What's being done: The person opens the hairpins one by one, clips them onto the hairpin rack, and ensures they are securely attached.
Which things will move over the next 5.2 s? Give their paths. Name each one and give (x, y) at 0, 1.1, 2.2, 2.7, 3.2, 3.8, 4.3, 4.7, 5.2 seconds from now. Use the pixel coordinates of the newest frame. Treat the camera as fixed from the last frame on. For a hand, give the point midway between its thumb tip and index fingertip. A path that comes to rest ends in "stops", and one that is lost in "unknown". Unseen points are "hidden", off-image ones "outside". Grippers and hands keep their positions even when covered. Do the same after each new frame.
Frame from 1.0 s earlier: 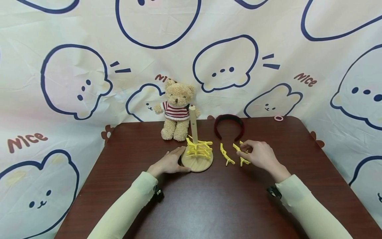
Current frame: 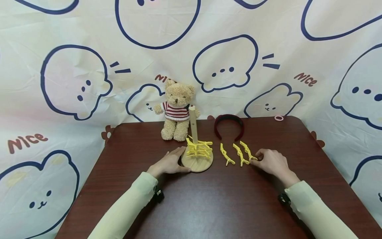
yellow hair clip: (247, 151) (247, 150) (248, 149) (244, 145) (235, 142) (227, 139) (218, 139) (210, 138) (203, 137)
right hand: (249, 159) (250, 160) (252, 157) (248, 154) (240, 150) (233, 148) (224, 147) (217, 145) (210, 143)

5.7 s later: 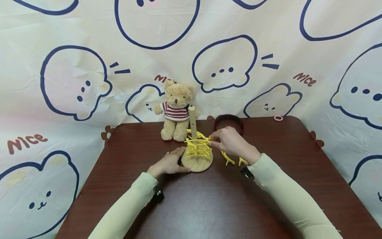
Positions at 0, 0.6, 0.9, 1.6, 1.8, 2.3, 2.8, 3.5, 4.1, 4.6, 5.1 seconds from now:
yellow hair clip: (241, 160) (241, 160) (241, 160) (241, 160) (241, 160) (241, 160) (241, 160) (240, 153) (238, 152) (239, 151) (239, 144)
right hand: (205, 142) (204, 141) (204, 140) (206, 141) (211, 142) (225, 147) (235, 155) (239, 165) (240, 164) (243, 160) (243, 154)

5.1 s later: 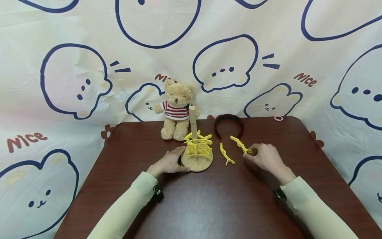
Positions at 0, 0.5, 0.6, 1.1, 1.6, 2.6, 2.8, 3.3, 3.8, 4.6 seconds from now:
yellow hair clip: (240, 144) (233, 138) (231, 138) (225, 133) (218, 131) (203, 130) (201, 130) (199, 130) stops
right hand: (243, 154) (237, 148) (235, 148) (232, 142) (224, 139) (210, 137) (208, 137) (205, 135) stops

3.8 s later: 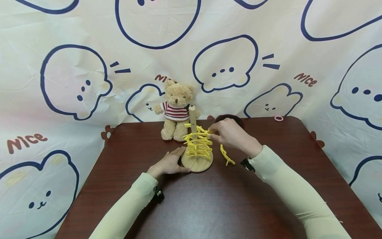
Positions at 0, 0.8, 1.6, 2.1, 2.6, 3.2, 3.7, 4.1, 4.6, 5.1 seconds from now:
yellow hair clip: (225, 155) (225, 155) (225, 155) (225, 155) (225, 155) (225, 154) (225, 154) (225, 153) (227, 149) (230, 140)
right hand: (204, 135) (205, 134) (206, 135) (218, 139) (226, 153) (225, 162) (226, 163) (229, 162) (231, 155) (235, 147)

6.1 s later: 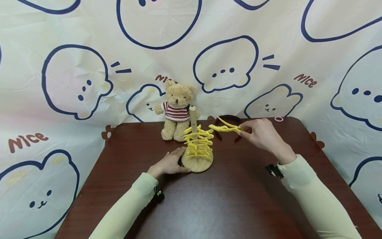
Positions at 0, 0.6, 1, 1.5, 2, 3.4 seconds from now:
yellow hair clip: (225, 127) (212, 129) (204, 128) (199, 128) stops
right hand: (235, 133) (221, 133) (215, 131) (208, 129) stops

